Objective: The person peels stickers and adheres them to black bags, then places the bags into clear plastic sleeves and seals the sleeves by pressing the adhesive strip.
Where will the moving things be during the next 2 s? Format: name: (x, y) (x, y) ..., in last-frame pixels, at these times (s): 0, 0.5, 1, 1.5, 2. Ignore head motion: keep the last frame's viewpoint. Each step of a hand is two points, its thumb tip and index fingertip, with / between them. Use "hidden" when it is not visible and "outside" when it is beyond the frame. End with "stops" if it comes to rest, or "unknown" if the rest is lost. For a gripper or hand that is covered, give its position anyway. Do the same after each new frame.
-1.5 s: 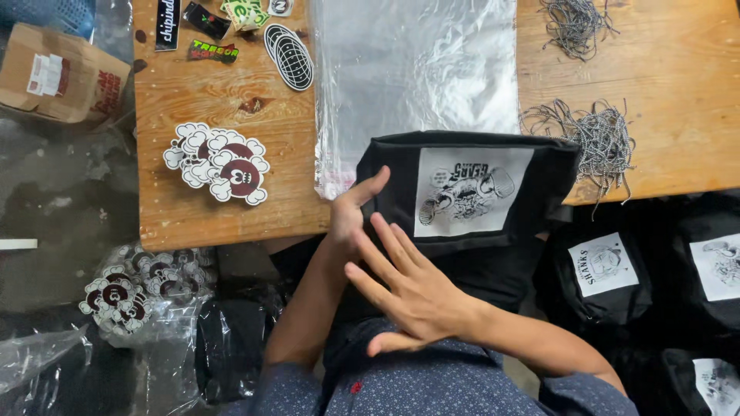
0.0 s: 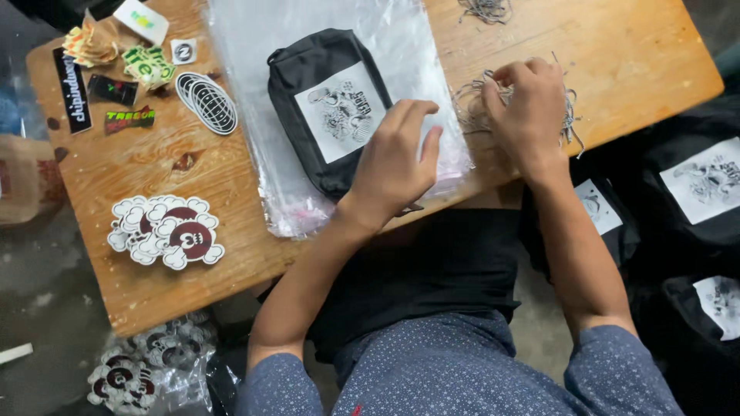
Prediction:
thin grey tag string: hidden (520, 93) (542, 132) (326, 191) hidden
left hand: (434, 129)/(435, 110) (519, 103)/(529, 77) (514, 139)/(516, 141) (239, 233)/(236, 219) (176, 272)/(152, 281)
right hand: (487, 81)/(496, 81) (519, 97)/(519, 100) (563, 133)/(550, 117) (293, 156)/(286, 156) (188, 248)/(213, 220)

